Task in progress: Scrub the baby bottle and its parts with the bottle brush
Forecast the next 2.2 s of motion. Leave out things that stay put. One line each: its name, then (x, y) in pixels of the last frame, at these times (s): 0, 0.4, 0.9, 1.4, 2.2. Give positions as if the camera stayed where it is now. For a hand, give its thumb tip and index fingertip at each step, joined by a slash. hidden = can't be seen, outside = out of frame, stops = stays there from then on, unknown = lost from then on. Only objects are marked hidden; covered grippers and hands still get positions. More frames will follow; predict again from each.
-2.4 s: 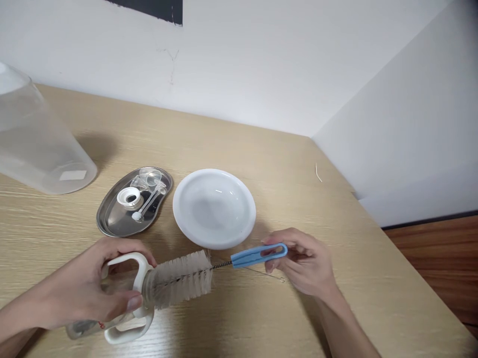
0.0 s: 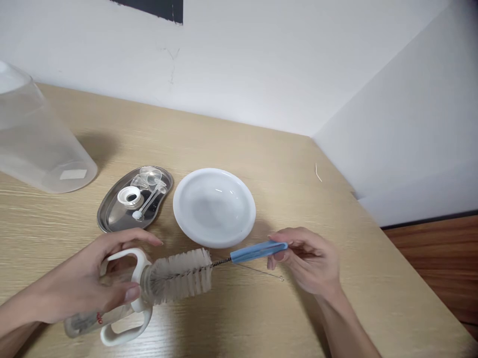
right hand: (275, 247)/(272, 238) (277, 253)/(268, 244) (272, 237)/(283, 266) (262, 256)/(263, 239) (261, 237)/(277, 264)

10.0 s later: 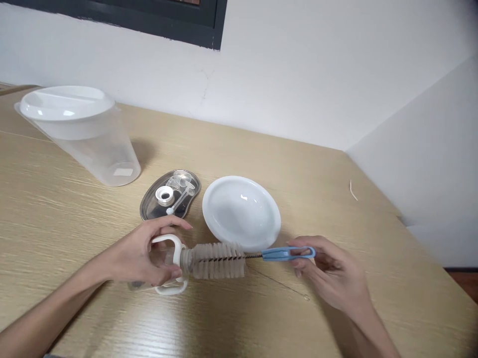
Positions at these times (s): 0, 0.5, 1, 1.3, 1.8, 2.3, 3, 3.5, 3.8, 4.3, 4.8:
clear baby bottle with white handles: (163, 266) (162, 263) (162, 261) (166, 258) (174, 259) (183, 258) (194, 258) (175, 216) (202, 196) (234, 172) (216, 179)
bottle brush with blue handle: (249, 257) (253, 251) (260, 250) (304, 213) (305, 200) (284, 206) (282, 206) (282, 204) (284, 204) stops
left hand: (173, 270)/(190, 231) (174, 262)/(189, 225) (175, 264)/(187, 225) (177, 259)/(186, 228) (178, 276)/(191, 233) (189, 287)/(197, 237) (203, 293)/(198, 238) (186, 229)/(198, 201) unknown
right hand: (293, 257)/(290, 246) (294, 255)/(296, 242) (315, 241)/(306, 246) (368, 222)/(353, 227) (330, 211)/(327, 215) (296, 225)/(296, 223) (295, 224)/(294, 223) (299, 223)/(297, 223) (300, 224)/(298, 224) (304, 224)/(301, 225) (305, 222)/(303, 224)

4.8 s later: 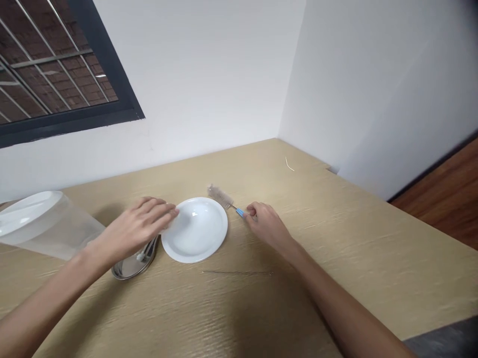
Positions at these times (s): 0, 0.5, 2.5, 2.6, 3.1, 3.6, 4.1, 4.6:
clear baby bottle with white handles: (149, 217) (140, 288) (157, 284) stops
clear straw insert with disc and white ball: (146, 249) (146, 249) (146, 249) (145, 243) (127, 245) (96, 258) (98, 267) (122, 269)
left hand: (162, 221)/(177, 214) (141, 306)/(131, 261) unknown
right hand: (246, 213)/(247, 214) (241, 212)/(245, 214) (247, 204)/(250, 205) stops

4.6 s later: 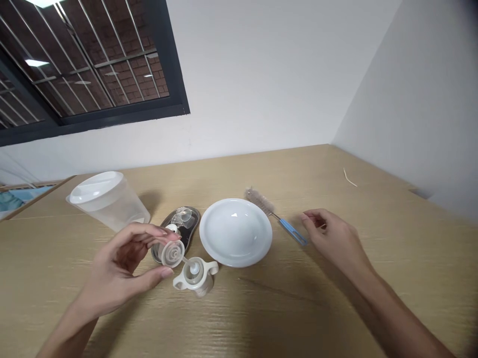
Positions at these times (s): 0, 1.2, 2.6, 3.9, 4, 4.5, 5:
clear straw insert with disc and white ball: (182, 259) (193, 269) (193, 269) (190, 266) stops
left hand: (168, 266)/(164, 236) (195, 281)/(201, 264) (195, 282)/(200, 263) (144, 239)/(155, 224) (146, 231)/(152, 222) (169, 238)/(157, 218) (172, 241)/(162, 221)
right hand: (303, 217)/(304, 219) (298, 218)/(301, 220) (296, 218)/(300, 221) (308, 210)/(309, 209) (306, 204)/(308, 202) (168, 217)/(171, 217) unknown

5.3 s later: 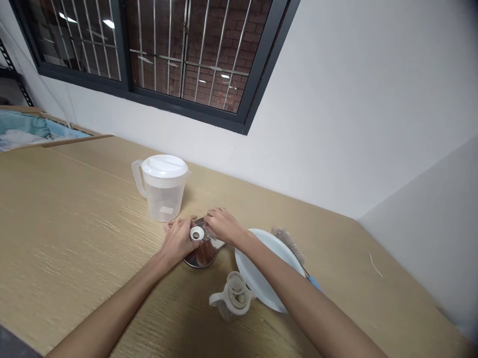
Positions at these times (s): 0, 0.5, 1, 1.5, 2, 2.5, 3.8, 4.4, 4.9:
white bottle collar ring: (197, 235) (200, 231) (205, 231) (205, 227) (206, 231) (206, 231) (207, 240) (209, 242) (210, 246)
clear silicone bottle nipple: (209, 227) (212, 224) (213, 230) (206, 228) (206, 231) (206, 231) (207, 239) (209, 242) (209, 244)
left hand: (197, 240)/(198, 222) (203, 237)/(199, 218) (205, 237)/(198, 213) (204, 235)/(198, 215) (203, 241)/(204, 222) (207, 243)/(199, 220) (204, 254)/(197, 235) (208, 256)/(196, 234) (208, 258)/(201, 240)
right hand: (203, 229)/(202, 219) (210, 222)/(212, 220) (207, 237)/(203, 220) (211, 233)/(208, 226) (206, 234)/(208, 229) (209, 233)/(207, 228) (213, 246)/(214, 237) (217, 250)/(214, 233) (214, 252)/(214, 239)

